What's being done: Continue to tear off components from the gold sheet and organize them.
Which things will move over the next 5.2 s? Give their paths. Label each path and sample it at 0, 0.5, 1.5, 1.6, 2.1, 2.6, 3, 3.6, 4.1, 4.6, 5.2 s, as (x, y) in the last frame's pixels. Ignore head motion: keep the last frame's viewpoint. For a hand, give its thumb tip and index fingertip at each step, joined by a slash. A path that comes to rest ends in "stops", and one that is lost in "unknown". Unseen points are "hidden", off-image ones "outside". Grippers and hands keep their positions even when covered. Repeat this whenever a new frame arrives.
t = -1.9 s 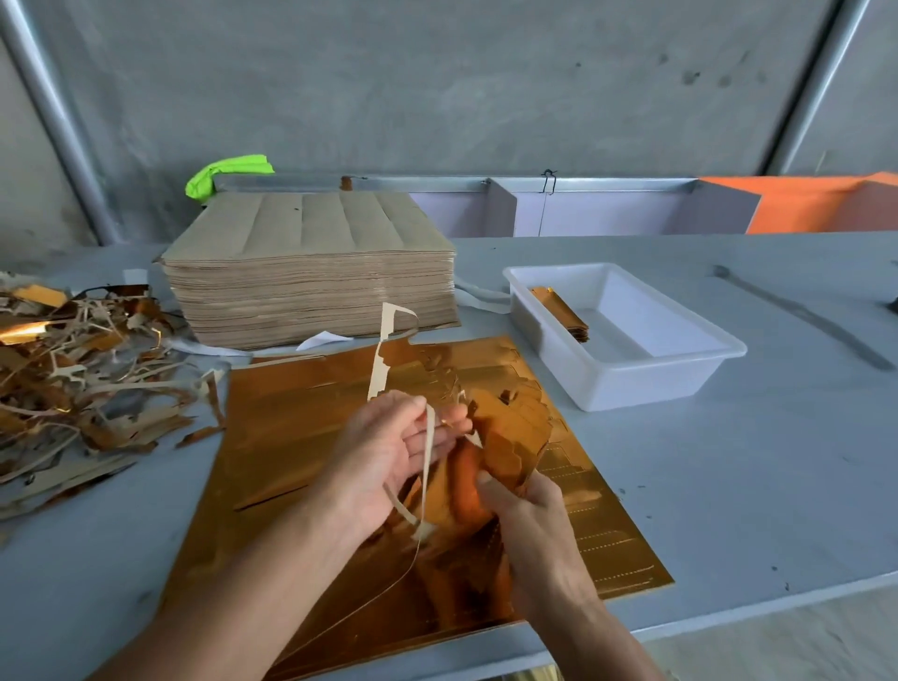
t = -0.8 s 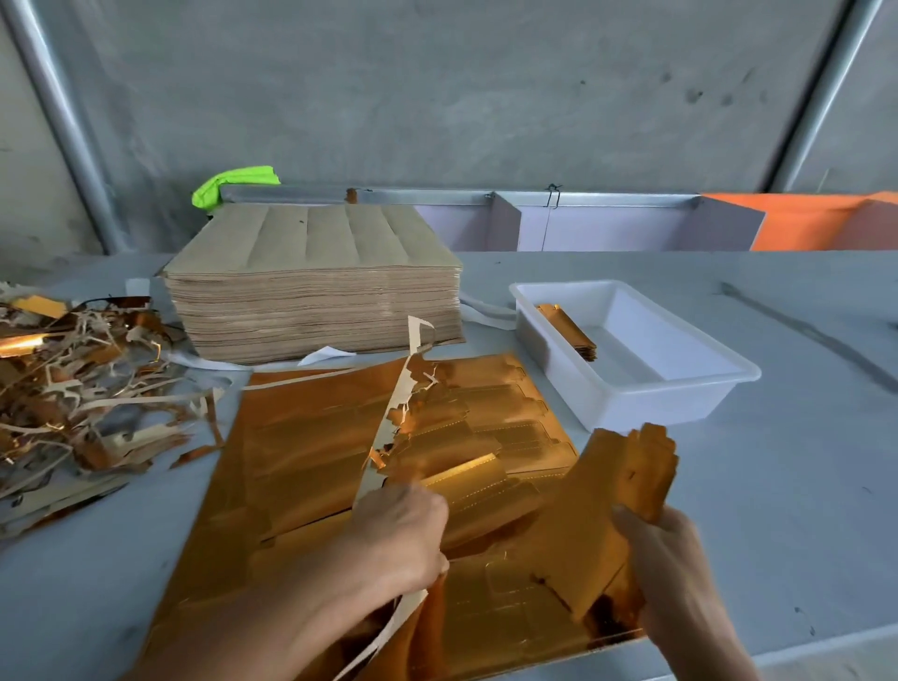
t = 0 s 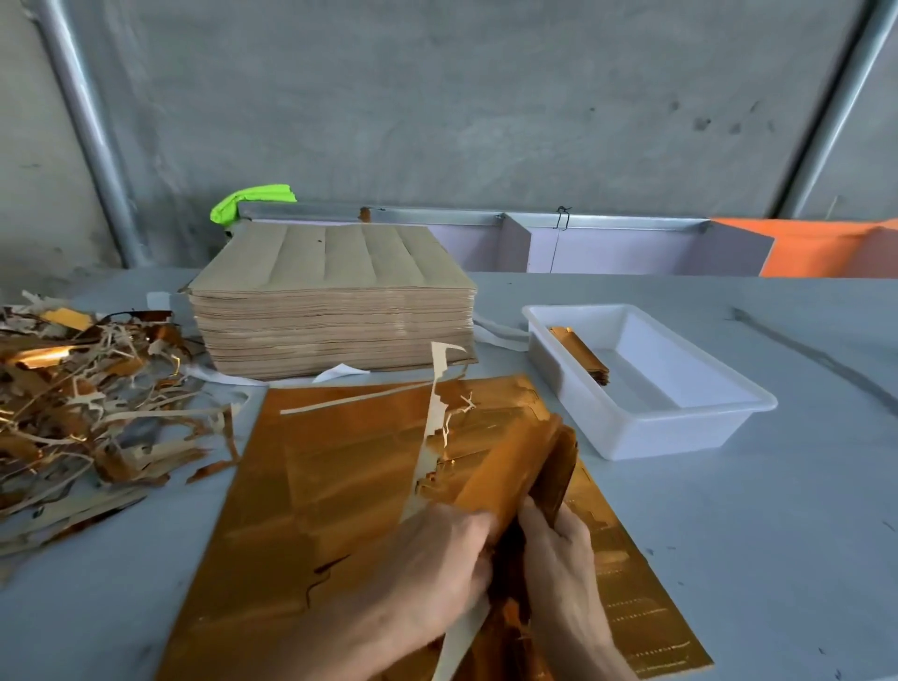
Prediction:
stack of gold die-cut pieces: (533, 491) (532, 532) (547, 485) (538, 469) (554, 473) (537, 481) (560, 491) (658, 497) (646, 504) (549, 452) (654, 485)
torn gold die-cut sheet: (400, 484) (384, 501) (385, 500) (394, 506) (405, 507) (392, 500) (405, 496) (401, 503) (398, 498) (386, 498) (352, 482)
left hand: (492, 536)/(501, 533) (413, 573)/(430, 574) (476, 515)/(472, 506) (501, 522)/(498, 515) (528, 557)/(536, 528) (477, 531)/(468, 491) (428, 494)/(425, 495) (394, 501)/(396, 456) (480, 481)/(483, 478) (498, 548)/(506, 521) (418, 457)/(418, 442)
right hand: (526, 489)/(501, 511) (539, 501)/(524, 520) (563, 481)/(539, 490) (547, 473)/(524, 479) (533, 453)/(515, 500) (557, 462)/(549, 488) (574, 479)/(569, 483) (673, 485)/(673, 486) (647, 485)/(638, 499) (531, 443)/(513, 474) (657, 482)/(639, 482)

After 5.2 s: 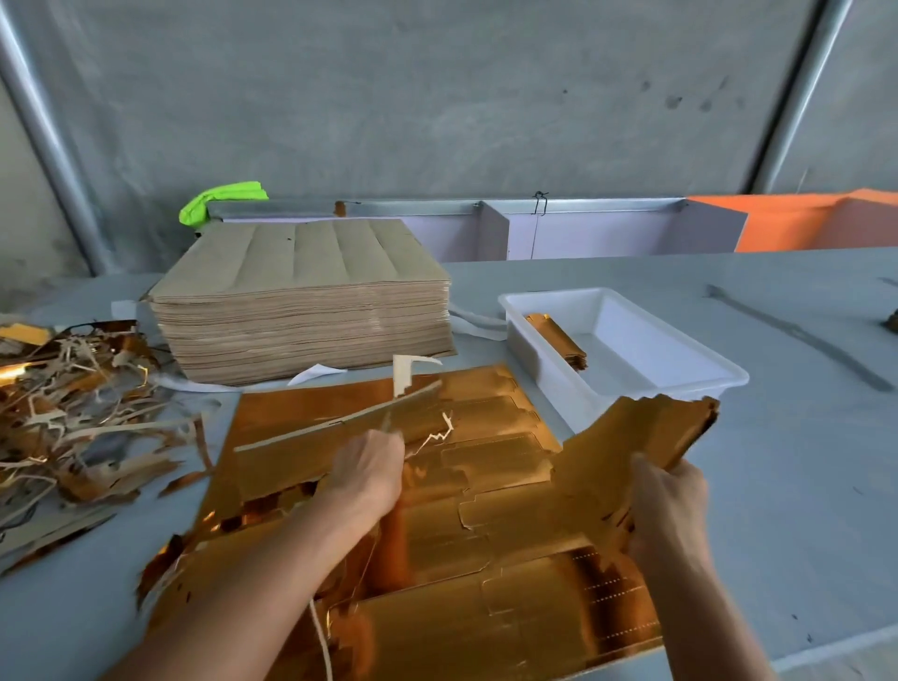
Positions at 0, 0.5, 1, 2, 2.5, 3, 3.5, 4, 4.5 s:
stack of gold die-cut pieces: (629, 466) (527, 467) (481, 444) (502, 449) (534, 440) (592, 445) (541, 447) (531, 449) (508, 471)
torn gold die-cut sheet: (330, 484) (354, 489) (378, 491) (359, 523) (360, 509) (301, 495) (348, 491) (356, 500) (356, 501)
left hand: (395, 454)/(396, 439) (395, 422)/(398, 438) (423, 406)/(429, 428) (450, 474)/(433, 414) (420, 471)/(415, 472) (317, 393)/(313, 424) (354, 399)/(358, 393) (396, 427)/(365, 357) (417, 513)/(415, 518)
right hand: (632, 463)/(614, 464) (538, 447)/(523, 456) (487, 428)/(469, 424) (501, 430)/(498, 444) (537, 417)/(535, 426) (589, 424)/(596, 415) (536, 436)/(539, 418) (541, 453)/(526, 451) (504, 465)/(496, 464)

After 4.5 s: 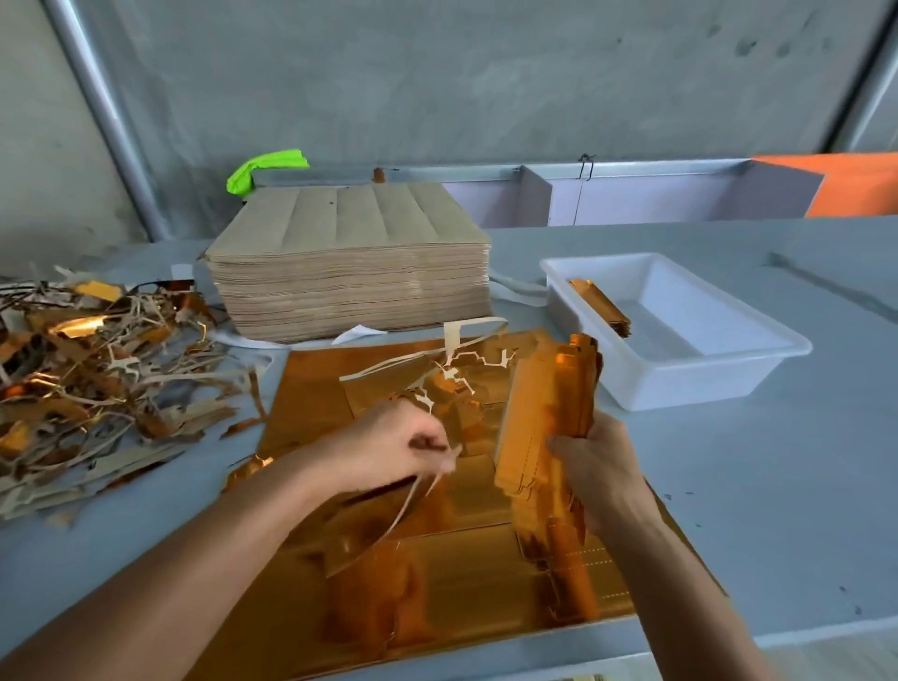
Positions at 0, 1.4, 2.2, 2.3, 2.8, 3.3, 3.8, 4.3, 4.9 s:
stack of gold die-cut pieces: (547, 428) (610, 461) (528, 444) (498, 444) (465, 450) (491, 465) (557, 445) (516, 452) (501, 432)
torn gold die-cut sheet: (400, 449) (408, 424) (405, 418) (403, 417) (402, 410) (385, 412) (363, 426) (354, 418) (390, 420)
left hand: (457, 464)/(455, 468) (466, 475)/(421, 442) (366, 335)/(382, 350) (401, 341)/(401, 369) (457, 392)/(457, 388) (388, 361)/(405, 366) (445, 434)/(402, 422) (415, 423)/(415, 431) (391, 395)/(384, 385)
right hand: (544, 423)/(536, 420) (620, 442)/(614, 441) (536, 421)/(521, 435) (509, 424)/(494, 433) (471, 425)/(456, 438) (498, 457)/(513, 445) (564, 437)/(565, 436) (519, 446)/(518, 440) (510, 415)/(512, 426)

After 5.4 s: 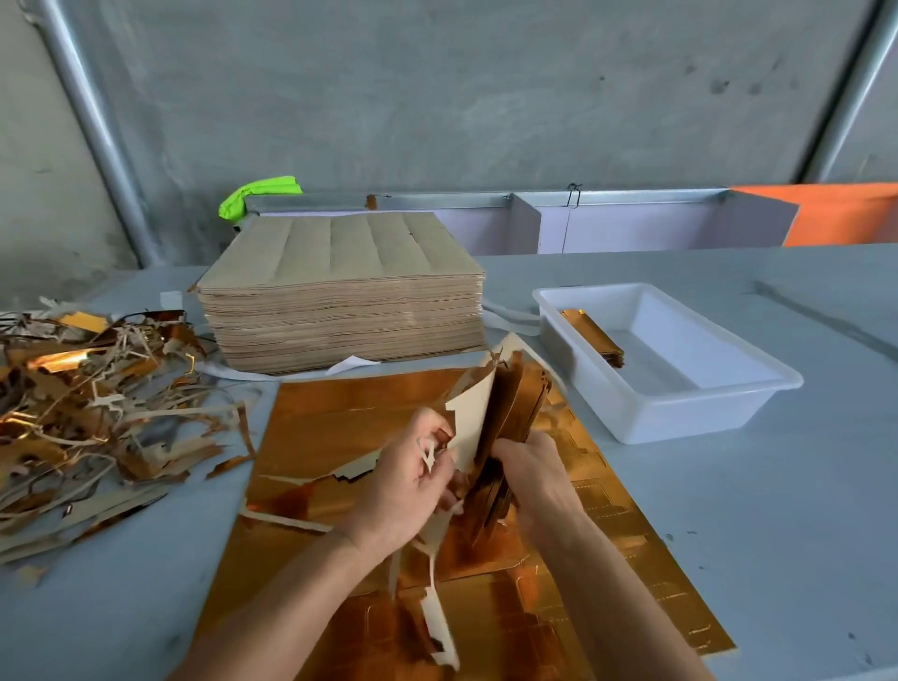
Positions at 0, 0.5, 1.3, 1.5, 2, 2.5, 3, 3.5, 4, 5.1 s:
stack of gold die-cut pieces: (505, 428) (523, 458) (515, 456) (514, 456) (516, 451) (525, 475) (512, 483) (483, 483) (501, 483) (545, 455)
torn gold die-cut sheet: (428, 470) (404, 451) (424, 457) (425, 457) (428, 459) (423, 475) (414, 492) (419, 470) (395, 464) (412, 479)
left hand: (457, 451)/(457, 441) (382, 422)/(383, 408) (462, 468)/(473, 455) (463, 471)/(474, 464) (468, 484)/(487, 480) (461, 487)/(476, 471) (479, 479)/(467, 430) (509, 447)/(461, 479) (372, 383)/(391, 397) (502, 458)/(483, 426)
right hand: (487, 444)/(474, 447) (522, 452)/(514, 455) (501, 450)/(489, 454) (503, 443)/(489, 459) (522, 422)/(502, 461) (511, 473)/(518, 468) (496, 467)/(490, 479) (485, 485)/(475, 501) (518, 484)/(511, 486) (552, 440)/(545, 426)

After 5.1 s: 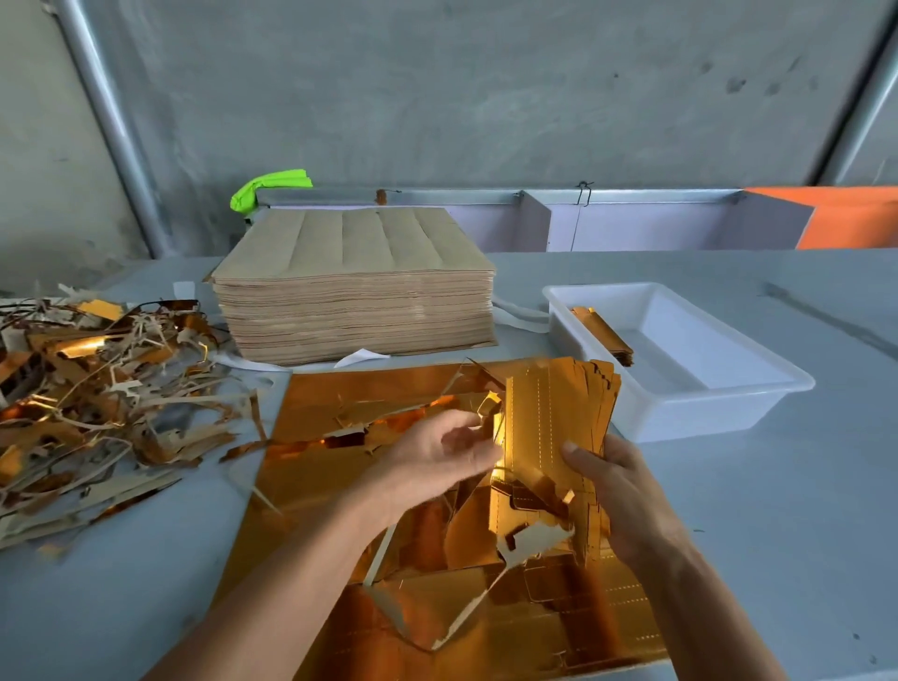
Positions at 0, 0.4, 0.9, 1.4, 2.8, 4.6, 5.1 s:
stack of gold die-cut pieces: (553, 449) (567, 474) (554, 455) (553, 466) (585, 480) hidden (449, 478)
torn gold die-cut sheet: (421, 470) (436, 468) (410, 452) (403, 460) (357, 307) outside (39, 358)
left hand: (512, 451)/(492, 420) (444, 441)/(458, 412) (511, 494)/(534, 474) (513, 504)/(527, 503) (357, 287)/(367, 280) outside (19, 391)/(2, 366)
right hand: (560, 435)/(554, 421) (570, 459)/(560, 460) (543, 460)/(524, 461) (563, 451)/(550, 456) (597, 456)/(598, 453) unknown

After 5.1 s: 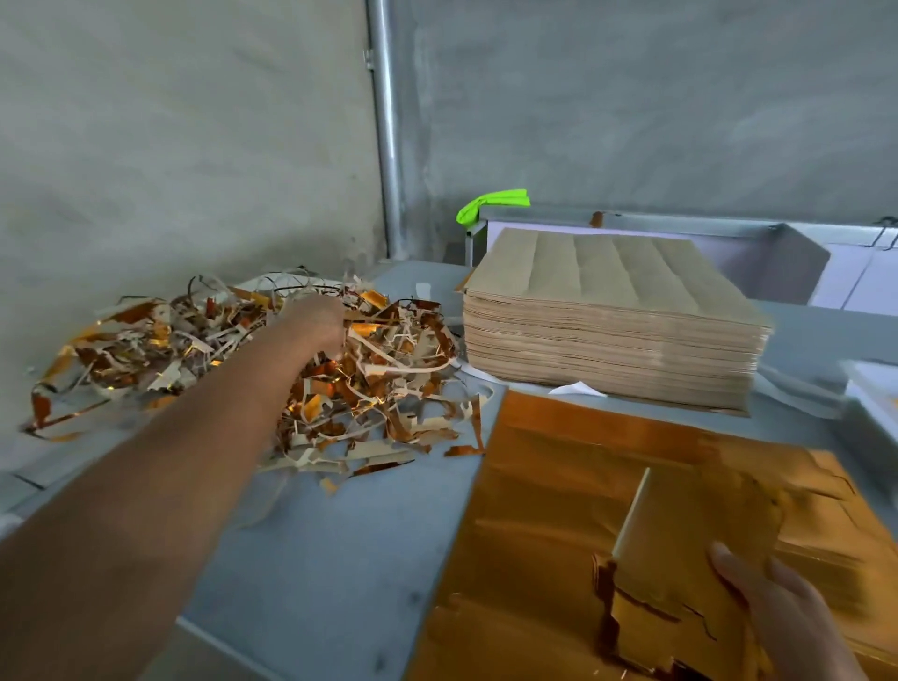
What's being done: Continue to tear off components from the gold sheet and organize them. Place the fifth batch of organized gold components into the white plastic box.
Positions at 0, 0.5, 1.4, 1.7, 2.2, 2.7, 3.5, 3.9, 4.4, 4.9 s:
stack of gold die-cut pieces: (688, 569) (687, 511) (691, 513) (687, 479) (702, 499) (705, 533) (693, 532) (703, 522) (780, 432) outside
left hand: (336, 356)/(328, 334) (678, 458)/(643, 444) (674, 522)/(669, 491) (662, 498)/(667, 489) (646, 491)/(642, 504) (661, 497)/(670, 484) (661, 467)/(663, 482) (690, 508)/(687, 491) (736, 441)/(710, 432) (888, 430)/(868, 405)
right hand: (697, 532)/(694, 528) (707, 500)/(682, 478) (693, 528)/(689, 493) (685, 502)/(675, 470) (736, 489)/(759, 449) (794, 498)/(763, 511) (765, 493)/(734, 505) (760, 487)/(749, 518) (783, 465)/(769, 459) outside

